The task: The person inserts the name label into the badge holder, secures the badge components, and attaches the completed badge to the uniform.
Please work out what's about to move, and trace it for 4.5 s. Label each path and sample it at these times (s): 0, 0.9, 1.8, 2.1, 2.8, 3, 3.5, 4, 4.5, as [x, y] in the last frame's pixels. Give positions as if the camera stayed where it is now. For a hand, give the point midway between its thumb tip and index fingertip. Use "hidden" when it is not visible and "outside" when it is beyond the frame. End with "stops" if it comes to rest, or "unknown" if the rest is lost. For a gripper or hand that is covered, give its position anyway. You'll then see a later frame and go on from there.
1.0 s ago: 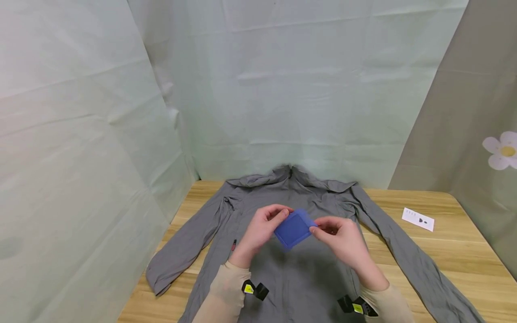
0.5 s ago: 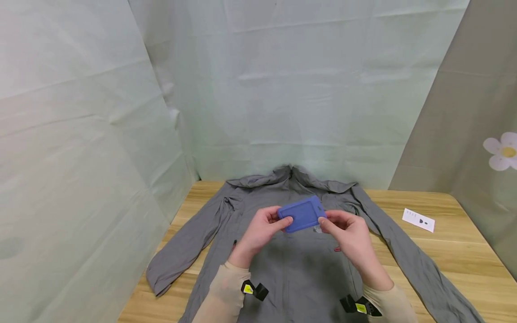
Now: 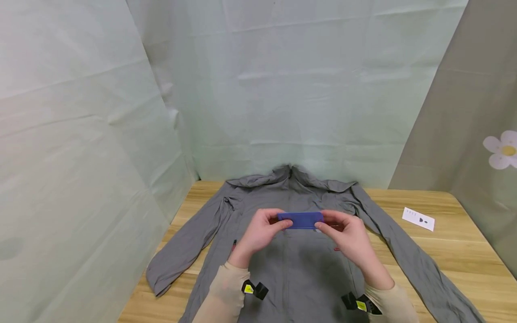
left hand: [284, 223] [283, 221] [276, 211] [276, 213] [279, 209] [272, 199] [276, 206] [280, 212] [281, 214]

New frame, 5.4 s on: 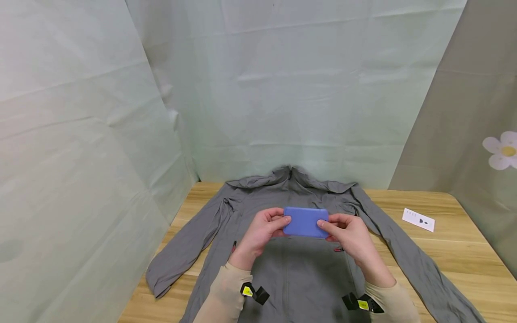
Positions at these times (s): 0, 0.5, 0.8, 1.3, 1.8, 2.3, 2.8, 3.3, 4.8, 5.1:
blue badge holder back plate: [306, 222] [307, 222] [307, 224] [307, 224] [308, 224] [307, 223] [307, 223] [308, 223] [312, 222] [317, 218]
right hand: [312, 222] [312, 223] [313, 223] [313, 224] [312, 223] [312, 222] [312, 223] [313, 222] [317, 220] [325, 216]

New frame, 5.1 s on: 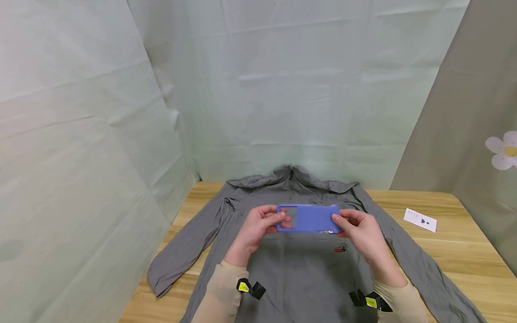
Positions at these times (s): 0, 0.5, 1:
blue badge holder back plate: [318, 218] [328, 216] [336, 211]
right hand: [326, 216] [337, 213] [344, 209]

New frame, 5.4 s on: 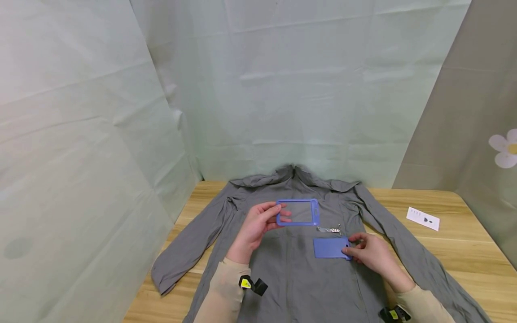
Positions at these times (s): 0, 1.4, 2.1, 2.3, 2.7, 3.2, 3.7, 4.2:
right hand: [338, 247] [340, 242] [376, 227] [380, 228] [387, 231] [403, 229] [418, 223] [421, 223]

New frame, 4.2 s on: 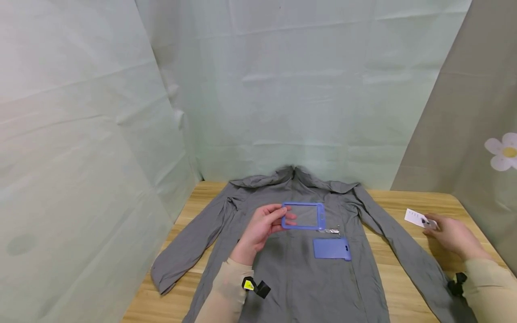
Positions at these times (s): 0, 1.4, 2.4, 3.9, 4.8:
white printed name label: [421, 220] [419, 221] [419, 220] [421, 221] [403, 205]
right hand: [418, 224] [420, 227] [419, 226] [425, 226] [400, 212]

